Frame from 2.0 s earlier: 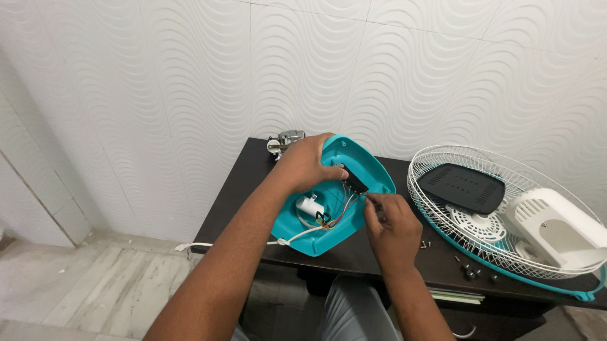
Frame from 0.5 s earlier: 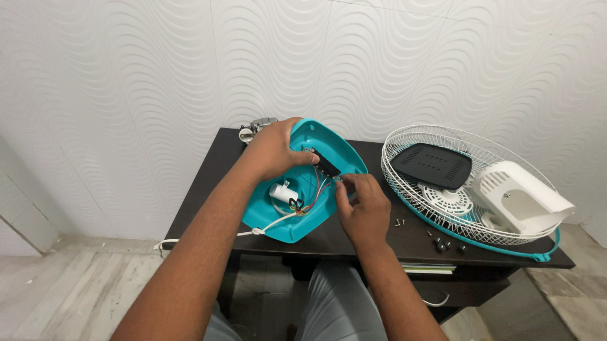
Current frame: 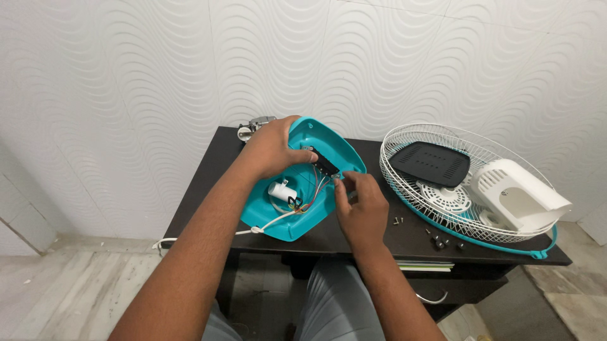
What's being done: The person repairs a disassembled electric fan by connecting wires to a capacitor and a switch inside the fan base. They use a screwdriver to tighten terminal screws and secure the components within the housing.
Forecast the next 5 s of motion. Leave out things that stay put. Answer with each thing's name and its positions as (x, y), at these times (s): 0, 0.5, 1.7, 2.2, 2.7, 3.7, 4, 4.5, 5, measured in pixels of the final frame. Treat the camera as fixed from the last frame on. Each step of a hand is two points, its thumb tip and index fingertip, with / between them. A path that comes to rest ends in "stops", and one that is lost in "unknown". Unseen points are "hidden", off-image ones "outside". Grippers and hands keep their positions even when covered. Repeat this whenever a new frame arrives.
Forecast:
yellow screwdriver: hidden (360, 219) (360, 219) (360, 219) (360, 219) (360, 219) (360, 219) (360, 219) (372, 208)
right hand: (337, 182)/(345, 175) (326, 251)/(329, 249) (334, 175)/(341, 180) (333, 180)/(343, 180) (338, 172)/(344, 184) (345, 177)/(341, 198) (373, 211)/(380, 216) (355, 226)/(368, 226) (375, 220)/(385, 223)

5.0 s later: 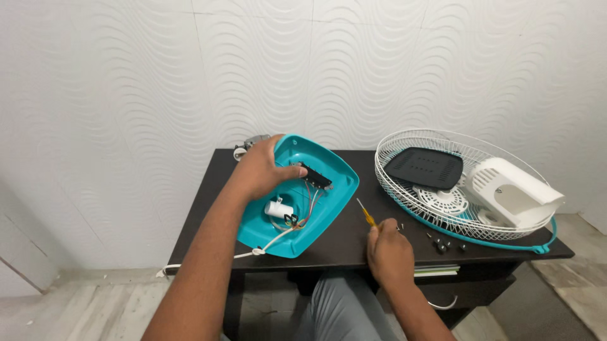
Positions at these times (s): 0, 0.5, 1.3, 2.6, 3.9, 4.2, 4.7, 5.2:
teal fan base with motor and wiring: (296, 196) (292, 197) (295, 197) (291, 137) (292, 178) stops
yellow screwdriver: (368, 216) (369, 232) (372, 234) (367, 189) (348, 200) stops
left hand: (303, 175)/(293, 149) (301, 176)/(294, 150) (302, 176)/(294, 147) (303, 124)/(292, 86) (301, 165)/(295, 144) stops
right hand: (373, 228)/(382, 230) (372, 236)/(373, 224) (375, 238)/(370, 225) (371, 195)/(369, 183) (343, 203)/(349, 191) stops

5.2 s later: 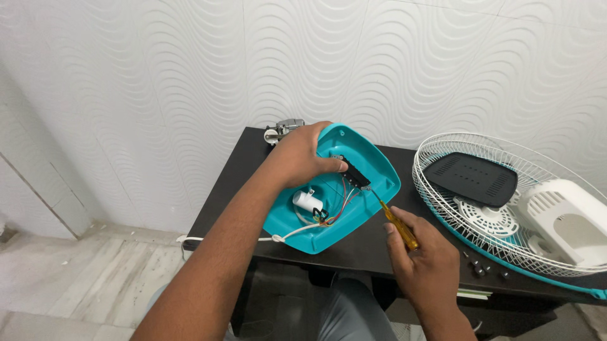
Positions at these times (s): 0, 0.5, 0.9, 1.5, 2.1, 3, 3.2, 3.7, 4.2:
yellow screwdriver: (394, 219) (394, 219) (394, 219) (394, 214) (394, 209) (393, 212) (390, 207) stops
right hand: (390, 227)/(396, 209) (389, 228)/(395, 210) (389, 231)/(394, 211) (394, 216)/(404, 228) (407, 216)/(414, 215) (392, 224)/(405, 213) (394, 215)/(404, 225) (386, 224)/(398, 217) (390, 220)/(401, 215)

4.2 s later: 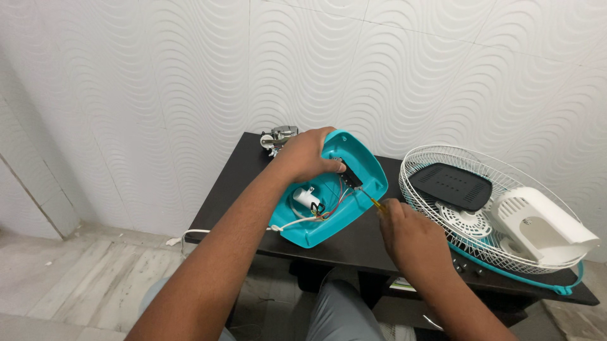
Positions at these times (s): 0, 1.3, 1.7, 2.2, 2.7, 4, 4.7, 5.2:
yellow screwdriver: (378, 206) (364, 208) (364, 208) (371, 207) (415, 271) (380, 216) (370, 223) (372, 229)
left hand: (342, 172)/(339, 144) (340, 177)/(340, 150) (339, 178)/(339, 150) (330, 168)/(332, 146) (329, 170)/(331, 145) (331, 167)/(333, 142) (340, 168)/(330, 144) (337, 173)/(333, 145)
right hand: (379, 216)/(390, 211) (364, 213)/(370, 215) (369, 212)/(363, 217) (373, 215)/(364, 218) (401, 269)/(404, 281) (375, 222)/(382, 208) (370, 235)/(369, 221) (363, 236)/(368, 232)

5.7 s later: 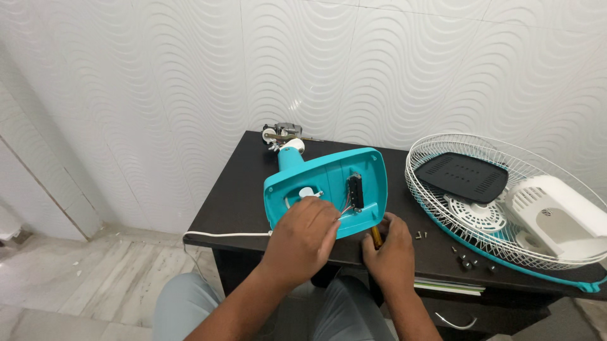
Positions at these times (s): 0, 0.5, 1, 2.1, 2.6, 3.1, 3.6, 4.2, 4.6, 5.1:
left hand: (339, 228)/(339, 215) (336, 227)/(341, 205) (333, 208)/(336, 206) (338, 209)/(338, 205) (341, 213)/(342, 205) (333, 211)/(343, 198) (344, 203)/(336, 206) (345, 212)/(348, 206) (335, 189)/(343, 183) (340, 191)/(342, 185)
right hand: (367, 235)/(384, 216) (362, 224)/(362, 209) (350, 217)/(353, 210) (346, 210)/(347, 201) (351, 207)/(351, 211) (378, 195)/(372, 222) (364, 205)/(368, 201) (350, 206)/(348, 200) (350, 204)/(348, 202) (353, 207)/(356, 200)

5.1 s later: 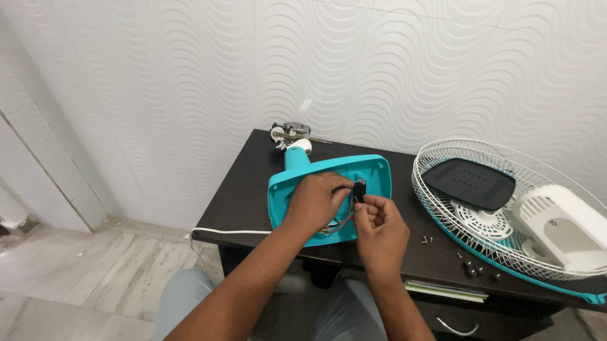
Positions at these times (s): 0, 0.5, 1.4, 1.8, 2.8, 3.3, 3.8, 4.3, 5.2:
left hand: (348, 190)/(350, 184) (345, 191)/(348, 187) (351, 203)/(357, 192) (350, 209)/(354, 201) (349, 204)/(346, 204) (350, 207)/(347, 207) (352, 209)/(348, 207) (350, 216)/(344, 215) (354, 211)/(351, 211)
right hand: (360, 206)/(363, 200) (357, 202)/(359, 199) (358, 205)/(359, 200) (362, 205)/(357, 207) (357, 213)/(351, 213) (349, 214)/(349, 216) (355, 213)/(351, 218) (352, 222)/(352, 219) (363, 211)/(350, 221)

